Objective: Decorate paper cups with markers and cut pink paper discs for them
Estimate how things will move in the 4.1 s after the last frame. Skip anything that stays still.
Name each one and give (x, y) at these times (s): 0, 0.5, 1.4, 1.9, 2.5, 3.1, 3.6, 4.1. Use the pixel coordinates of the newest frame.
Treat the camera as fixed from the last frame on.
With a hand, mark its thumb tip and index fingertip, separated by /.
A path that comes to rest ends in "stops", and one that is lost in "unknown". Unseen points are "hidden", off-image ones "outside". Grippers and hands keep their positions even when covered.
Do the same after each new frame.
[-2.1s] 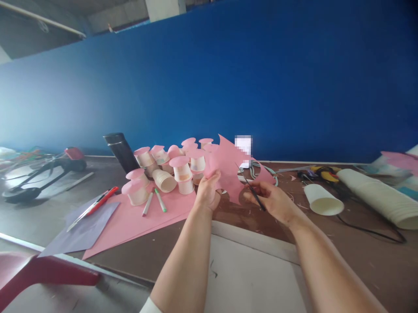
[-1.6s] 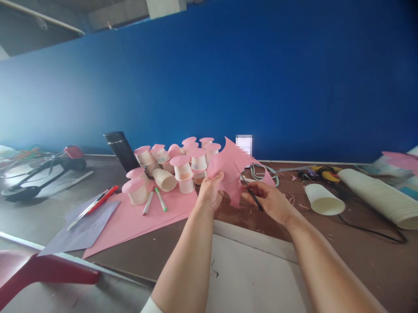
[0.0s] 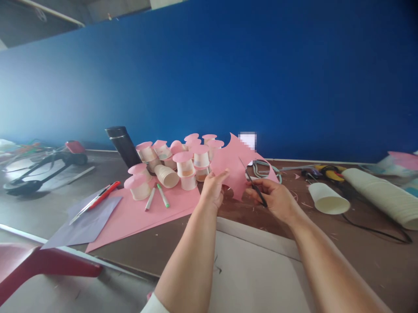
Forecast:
black-handled scissors: (253, 184) (257, 183) (256, 178) stops
left hand: (233, 168)/(227, 168) (237, 169)/(232, 173) (244, 172)/(240, 170) (243, 171)/(240, 171) (243, 172)/(240, 173) (240, 171)/(239, 172) (236, 169)/(236, 174) (239, 172)/(234, 178)
right hand: (245, 191)/(247, 186) (249, 186)/(247, 180) stops

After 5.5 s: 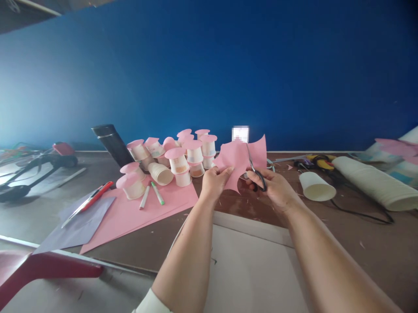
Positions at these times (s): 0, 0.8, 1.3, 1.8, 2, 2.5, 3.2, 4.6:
pink paper piece: (236, 158) (237, 158) (237, 157) (236, 157) (236, 157) (235, 156) (239, 155) (239, 150)
left hand: (234, 167)/(226, 176) (234, 167)/(227, 174) (236, 168)/(231, 175) (234, 166)/(231, 172) (233, 166)/(231, 169) (230, 163)/(228, 167) (224, 161)/(223, 163) (229, 162)/(227, 162)

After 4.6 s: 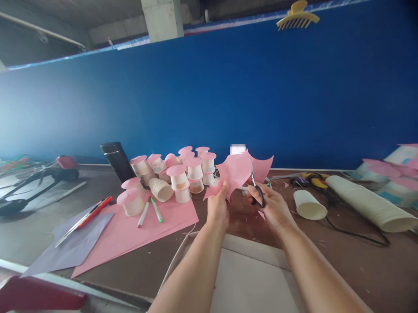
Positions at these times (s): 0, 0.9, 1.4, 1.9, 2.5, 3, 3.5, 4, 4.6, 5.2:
pink paper piece: (236, 170) (237, 170) (236, 169) (233, 169) (232, 170) (229, 171) (224, 174) stops
black-handled scissors: (255, 184) (255, 185) (255, 185) (254, 185) (252, 185) (250, 185) (245, 189) stops
left hand: (227, 180)/(225, 180) (228, 180)/(227, 181) (226, 179)/(225, 183) (223, 178)/(221, 181) (220, 177)/(219, 178) (246, 191)/(245, 186) unknown
right hand: (249, 188)/(245, 186) (249, 188)/(246, 183) (249, 188)/(246, 184) (248, 189)/(246, 193) (246, 190)/(243, 188) (243, 189)/(242, 182) (237, 193)/(236, 186) stops

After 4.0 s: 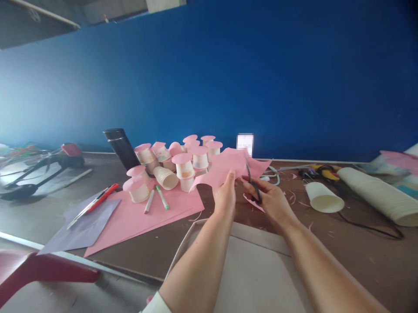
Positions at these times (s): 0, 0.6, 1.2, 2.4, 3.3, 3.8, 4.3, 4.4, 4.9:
right hand: (244, 184)/(242, 176) (247, 183)/(245, 174) (247, 182)/(245, 176) (245, 185)/(242, 177) (240, 189)/(238, 184) (242, 186)/(240, 180) stops

